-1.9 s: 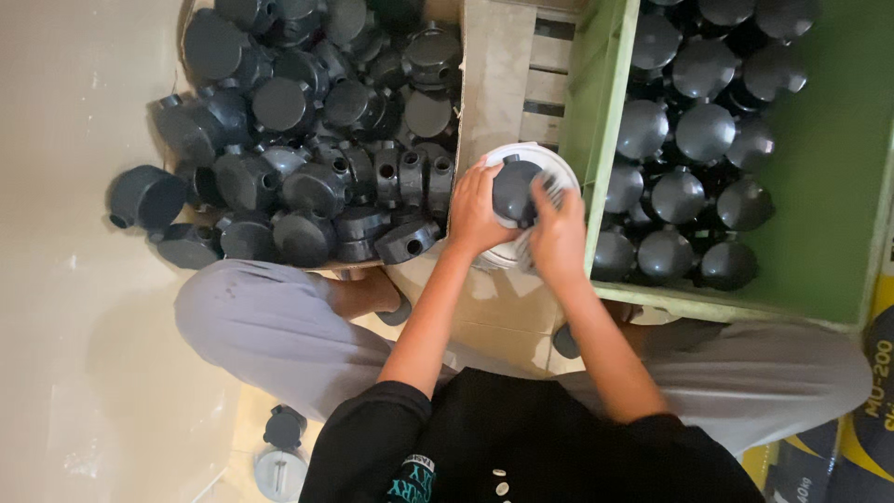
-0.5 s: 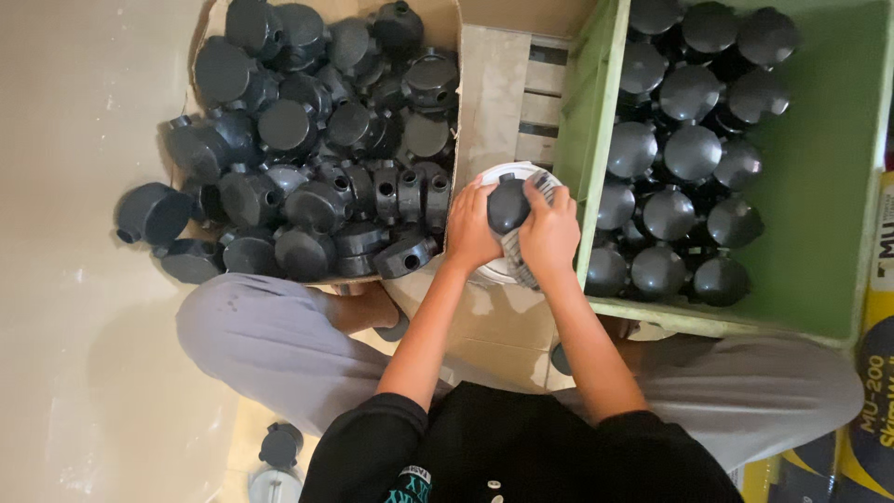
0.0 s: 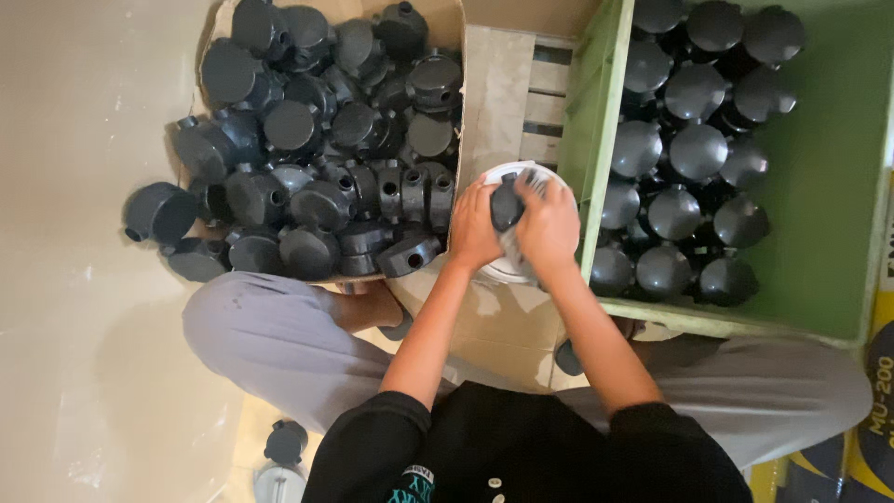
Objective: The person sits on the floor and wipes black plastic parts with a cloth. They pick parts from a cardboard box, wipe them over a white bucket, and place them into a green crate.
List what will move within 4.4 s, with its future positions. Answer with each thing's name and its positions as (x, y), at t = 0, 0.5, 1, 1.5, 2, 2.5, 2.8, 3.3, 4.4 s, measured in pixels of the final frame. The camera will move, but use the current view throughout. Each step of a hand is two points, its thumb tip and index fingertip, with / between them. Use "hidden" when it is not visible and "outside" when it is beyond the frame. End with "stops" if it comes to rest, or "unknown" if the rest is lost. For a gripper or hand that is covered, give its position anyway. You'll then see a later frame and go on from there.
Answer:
grey checked cloth: (525, 221) (528, 220) (525, 222) (538, 231) (552, 233) (539, 235) (536, 216) (527, 223) (527, 215)
left hand: (501, 229)/(498, 187) (509, 233)/(497, 189) (512, 242)/(497, 192) (510, 242)/(504, 184) (519, 218)/(481, 168) (527, 224)/(507, 196) (528, 216)/(502, 193) (521, 217)/(502, 200) (517, 219)/(511, 184)
right hand: (532, 208)/(518, 186) (533, 217)/(518, 189) (527, 233)/(506, 217) (540, 205)/(538, 180) (534, 217)/(556, 184) (538, 224)/(527, 204) (539, 207)/(525, 183) (532, 208)/(519, 188) (528, 222)/(525, 203)

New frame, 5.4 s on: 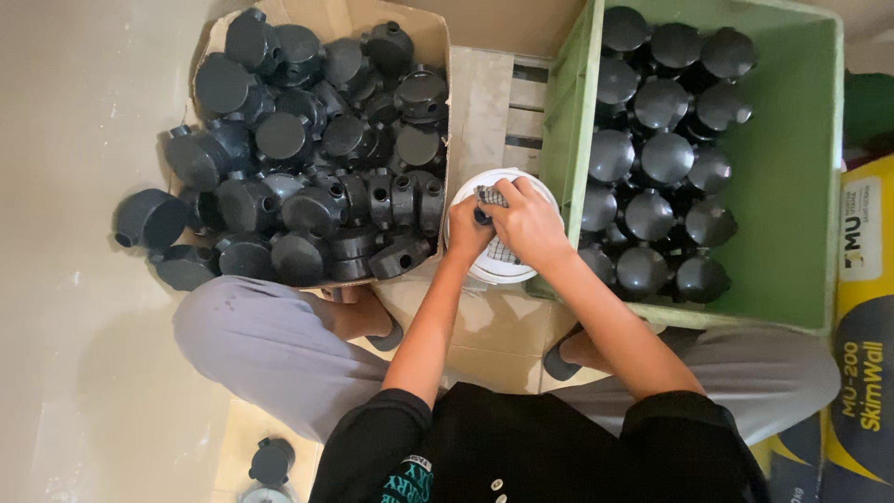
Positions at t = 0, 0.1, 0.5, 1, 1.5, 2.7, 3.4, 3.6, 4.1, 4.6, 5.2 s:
grey checked cloth: (500, 224) (502, 221) (493, 237) (512, 219) (499, 227) (493, 227) (512, 226) (513, 228) (513, 230) (518, 227) (520, 224)
left hand: (494, 213)/(488, 214) (496, 212)/(491, 211) (496, 210)/(501, 184) (512, 215)/(503, 186) (508, 214)/(500, 182) (504, 213)/(499, 185) (510, 218)/(501, 184) stops
right hand: (495, 214)/(487, 212) (497, 219)/(489, 211) (498, 235)/(488, 224) (516, 208)/(508, 192) (506, 222)/(507, 193) (499, 228)/(486, 211) (527, 216)/(515, 194) (533, 214)/(518, 193) (534, 212)/(523, 195) stops

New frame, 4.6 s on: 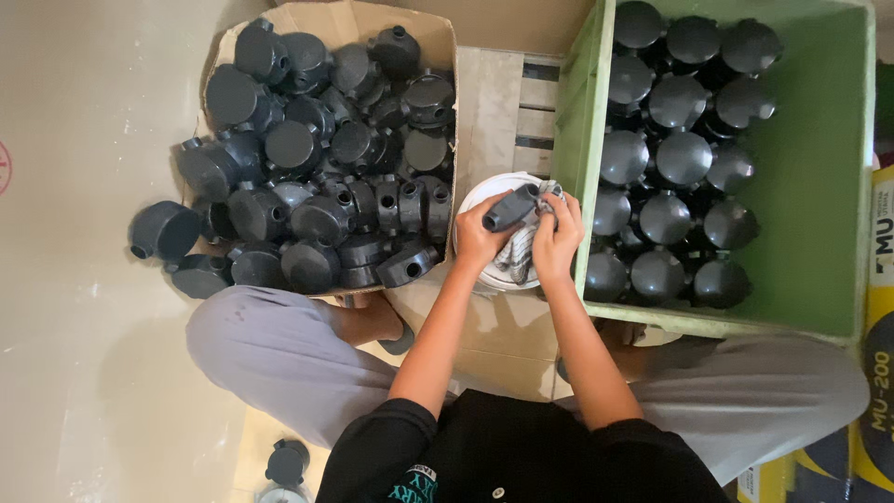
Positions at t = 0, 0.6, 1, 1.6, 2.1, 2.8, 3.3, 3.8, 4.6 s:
grey checked cloth: (528, 235) (529, 233) (510, 234) (518, 229) (520, 221) (529, 227) (518, 228) (520, 232) (516, 220)
right hand: (553, 212)/(541, 199) (549, 218)/(537, 198) (521, 231)/(505, 215) (524, 229)/(509, 212) (524, 231)/(510, 194) (541, 233)/(533, 189) (523, 239)/(507, 217) (525, 246)/(511, 219) (518, 227)/(503, 204)

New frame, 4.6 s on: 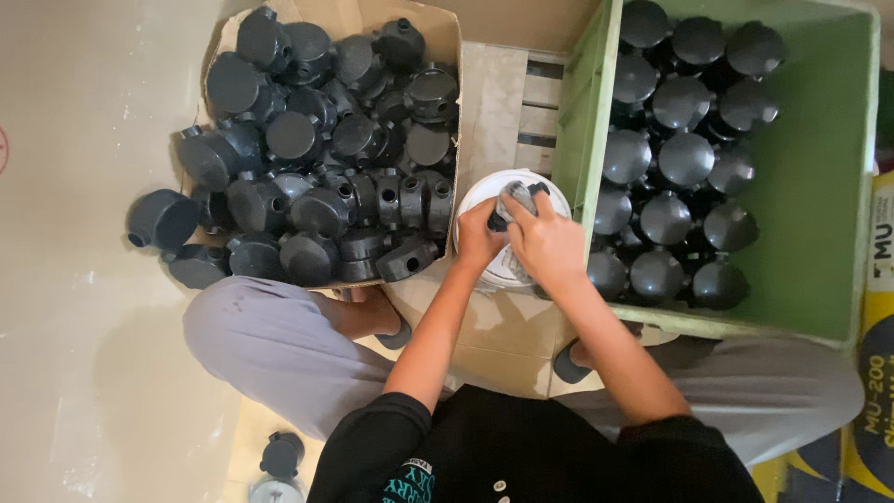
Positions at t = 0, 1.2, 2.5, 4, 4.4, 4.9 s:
grey checked cloth: (515, 218) (538, 230) (530, 229) (540, 251) (543, 219) (539, 245)
left hand: (512, 225)/(508, 203) (524, 230)/(515, 197) (525, 227)/(517, 196) (530, 228)/(509, 196) stops
right hand: (518, 224)/(504, 202) (544, 213)/(528, 190) (543, 218)/(530, 190) (546, 241)/(544, 203) (538, 231)/(529, 199) (559, 223)/(549, 199)

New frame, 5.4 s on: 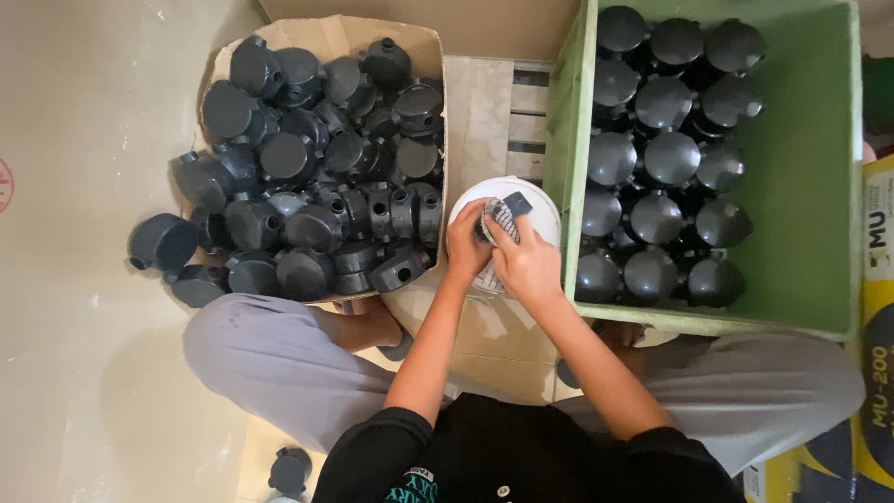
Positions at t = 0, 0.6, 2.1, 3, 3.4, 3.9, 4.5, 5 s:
grey checked cloth: (497, 235) (522, 245) (521, 238) (513, 238) (514, 226) stops
left hand: (501, 228)/(496, 207) (513, 229)/(495, 202) (510, 241)/(500, 192) (503, 232)/(488, 193) (506, 234)/(485, 194) (500, 234)/(489, 197) (497, 236)/(489, 198) (496, 230)/(482, 182)
right hand: (500, 247)/(486, 220) (538, 214)/(530, 204) (532, 223)/(521, 196) (507, 257)/(510, 221) (517, 212)/(514, 188) (519, 211)/(513, 193) (505, 225)/(498, 201) (509, 215)/(500, 199)

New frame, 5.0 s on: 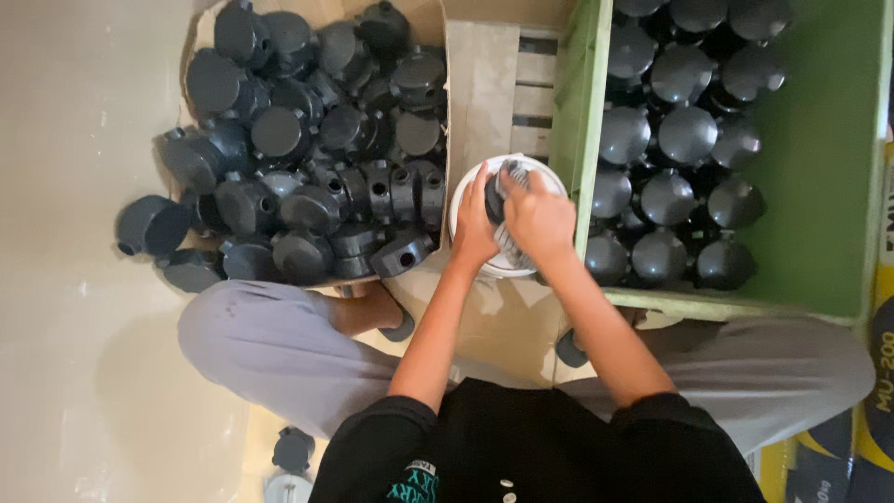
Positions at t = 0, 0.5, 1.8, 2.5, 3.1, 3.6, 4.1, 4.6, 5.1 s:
round black plastic junction box: (503, 197) (500, 197) (504, 201) (514, 199) (498, 199) (484, 202) (495, 213) (506, 207) (494, 200)
grey checked cloth: (513, 212) (506, 204) (517, 208) (511, 226) (523, 245) (522, 250) (520, 233) (531, 219) (523, 216)
left hand: (498, 213)/(485, 162) (510, 219)/(485, 165) (512, 225)/(493, 171) (504, 211)/(492, 171) (521, 225)/(470, 186) (496, 210)/(468, 199) (498, 224)/(491, 197) (500, 216)/(512, 186) (491, 216)/(495, 181)
right hand: (512, 198)/(502, 180) (506, 204)/(494, 180) (515, 202)/(508, 173) (502, 244)/(503, 210) (511, 195)/(520, 194) (520, 234)/(525, 210) (530, 233)/(513, 199) (535, 217)/(527, 186) (524, 227)/(513, 196)

